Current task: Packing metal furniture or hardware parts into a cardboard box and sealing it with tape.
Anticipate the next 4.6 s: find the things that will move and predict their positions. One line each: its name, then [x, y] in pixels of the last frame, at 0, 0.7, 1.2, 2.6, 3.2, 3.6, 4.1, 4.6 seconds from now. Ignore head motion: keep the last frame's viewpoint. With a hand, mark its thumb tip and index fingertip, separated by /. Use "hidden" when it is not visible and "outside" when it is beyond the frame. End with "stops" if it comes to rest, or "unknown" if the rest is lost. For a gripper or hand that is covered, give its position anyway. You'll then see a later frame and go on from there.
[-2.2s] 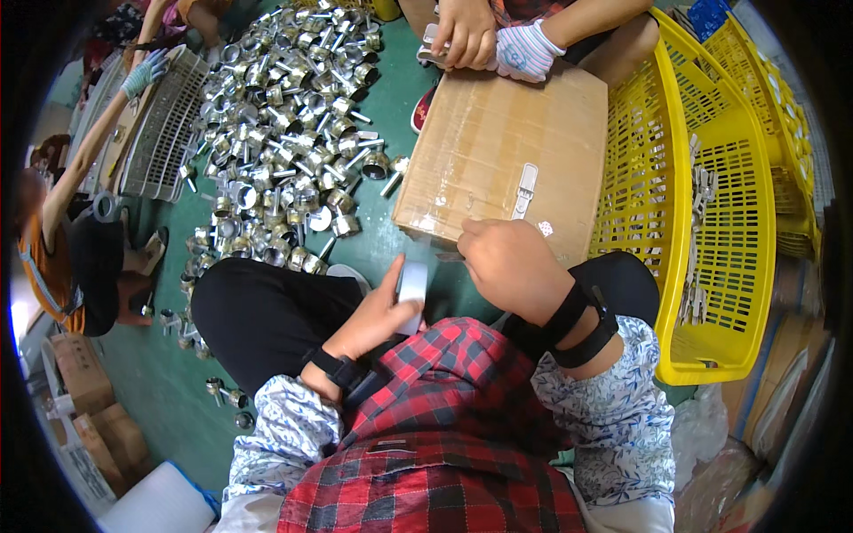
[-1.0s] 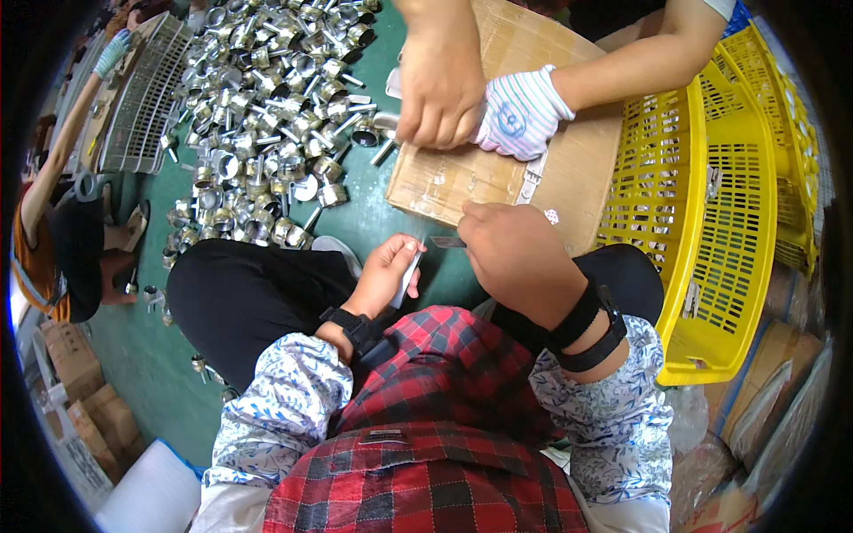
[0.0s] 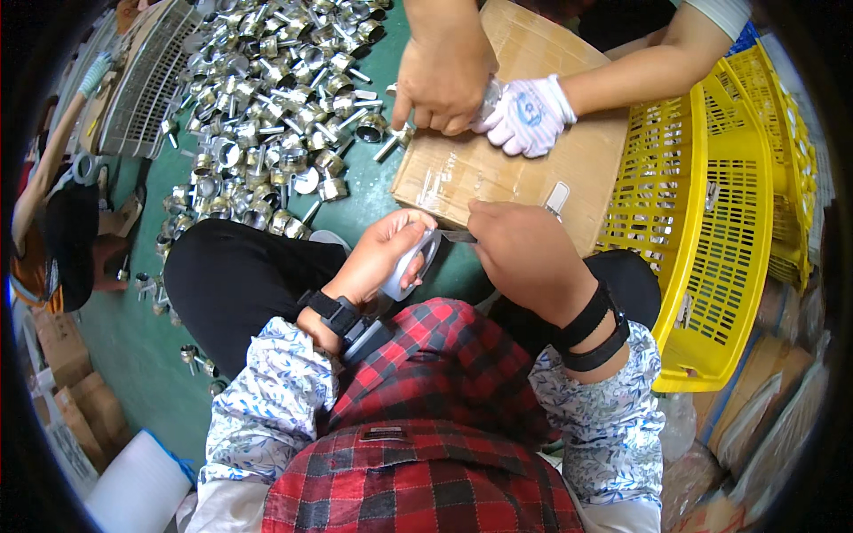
roll of clear tape: [412, 264] [409, 262] [404, 269] [357, 210] [515, 70] [480, 53] [509, 65] [505, 59]
small metal cutter blade: [458, 237] [443, 236] [433, 229] [423, 288] [442, 259] [455, 237] [450, 237] [449, 246]
left hand: [422, 222]/[436, 228] [422, 231]/[431, 223] [426, 251]/[432, 245] [348, 183]/[372, 195] [525, 16]/[541, 24] [488, 9]/[506, 18] [510, 23]/[524, 33] [505, 19]/[520, 27]
right hand: [483, 242]/[482, 232] [456, 242]/[465, 228] [449, 239]/[464, 235] [449, 278]/[452, 276] [463, 261]/[470, 258] [473, 248]/[490, 241] [473, 245]/[484, 236] [472, 253]/[485, 244]

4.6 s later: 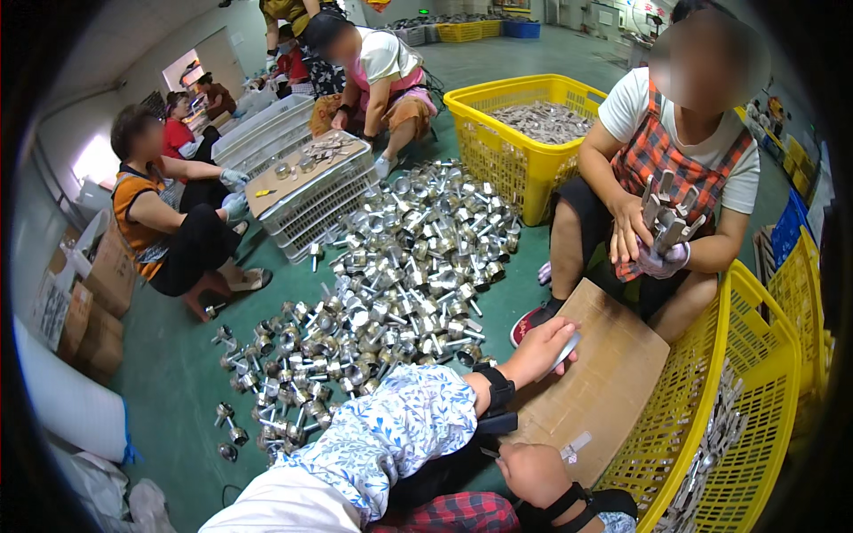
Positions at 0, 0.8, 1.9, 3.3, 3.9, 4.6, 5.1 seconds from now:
roll of clear tape: [564, 350] [564, 349] [587, 358] [590, 353] [589, 341] [676, 269] [676, 269]
left hand: [571, 325]/[581, 327] [572, 327]/[580, 329] [578, 329]/[585, 331] [574, 320]/[575, 312] [573, 310]/[584, 316] [572, 305]/[583, 325] [566, 302]/[581, 328]

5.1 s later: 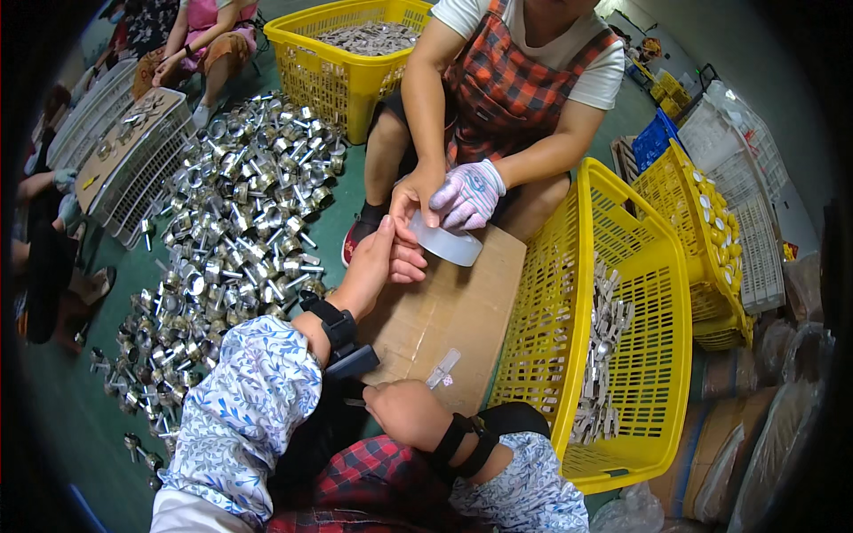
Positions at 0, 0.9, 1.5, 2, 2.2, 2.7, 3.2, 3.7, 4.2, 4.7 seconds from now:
roll of clear tape: [446, 240] [446, 240] [446, 240] [446, 240] [446, 240] [446, 240] [446, 240] [467, 203] [430, 239] [424, 296]
small metal cutter blade: [355, 402] [357, 401] [355, 400] [354, 400] [354, 400] [378, 386] [421, 282] [470, 166] hidden hidden
left hand: [388, 215]/[413, 241] [387, 212]/[396, 220] [400, 224]/[411, 234] unknown
right hand: [380, 405]/[381, 399] [384, 402]/[383, 397] [384, 401]/[382, 396] [381, 402]/[382, 397] [376, 402]/[383, 398] [400, 390]/[403, 383] [544, 292]/[544, 263] [475, 190]/[474, 178] [433, 253]/[431, 219] [420, 312]/[426, 279]

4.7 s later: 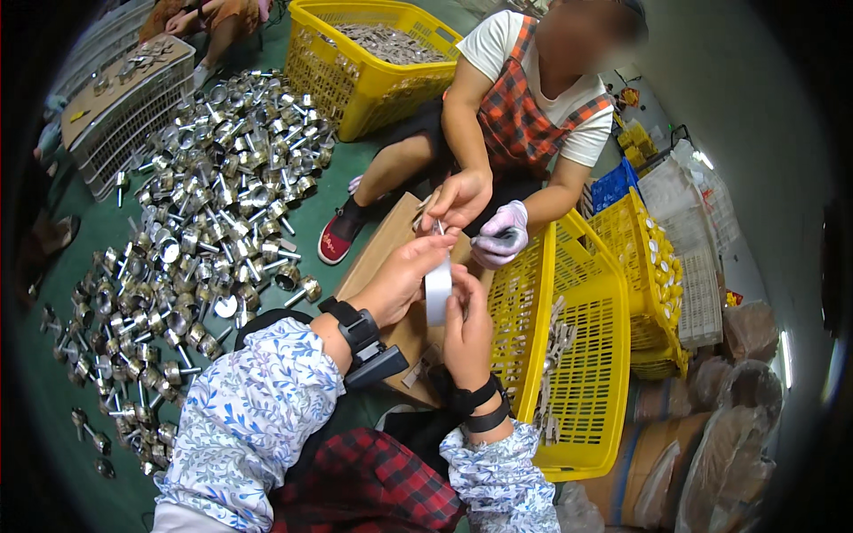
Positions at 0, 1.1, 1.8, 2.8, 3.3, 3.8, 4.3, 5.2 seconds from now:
roll of clear tape: [439, 286] [442, 297] [449, 308] [470, 301] [473, 305] [475, 296] [496, 293] [517, 261]
left hand: [442, 247]/[456, 239] [415, 268]/[412, 226] [445, 267]/[452, 269] [428, 256]/[433, 264] [427, 259]/[431, 264] [432, 265]/[432, 264] [444, 261]/[443, 255] [400, 215]/[418, 240]
right hand: [449, 296]/[457, 270] [435, 308]/[442, 289] [433, 316]/[445, 297] [445, 335]/[450, 319] [451, 342]/[458, 326] [443, 340]/[448, 322] [444, 341]/[446, 321] [435, 341]/[439, 325]

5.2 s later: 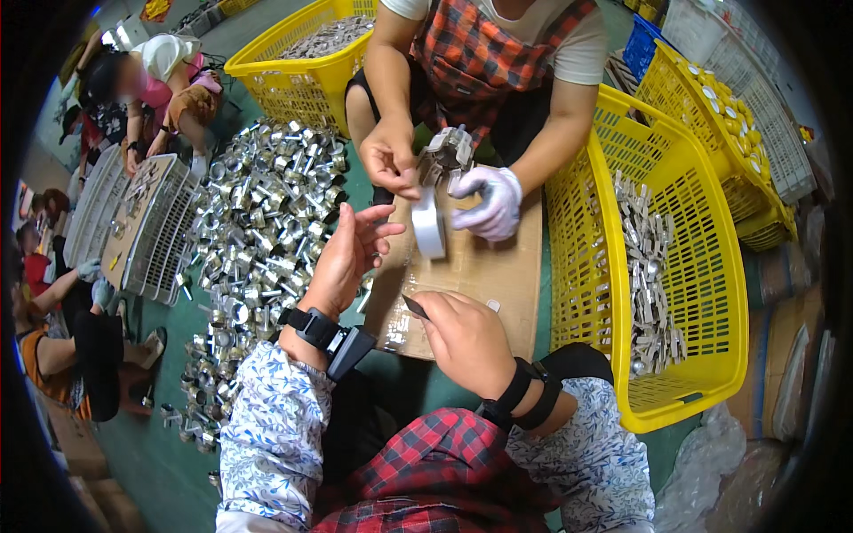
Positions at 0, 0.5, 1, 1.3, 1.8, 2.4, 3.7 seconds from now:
left hand: [345, 200]/[392, 209] [351, 199]/[395, 202] [346, 197]/[392, 205] [343, 198]/[393, 204] [338, 197]/[399, 194] [345, 203]/[409, 238] [339, 156]/[392, 146]

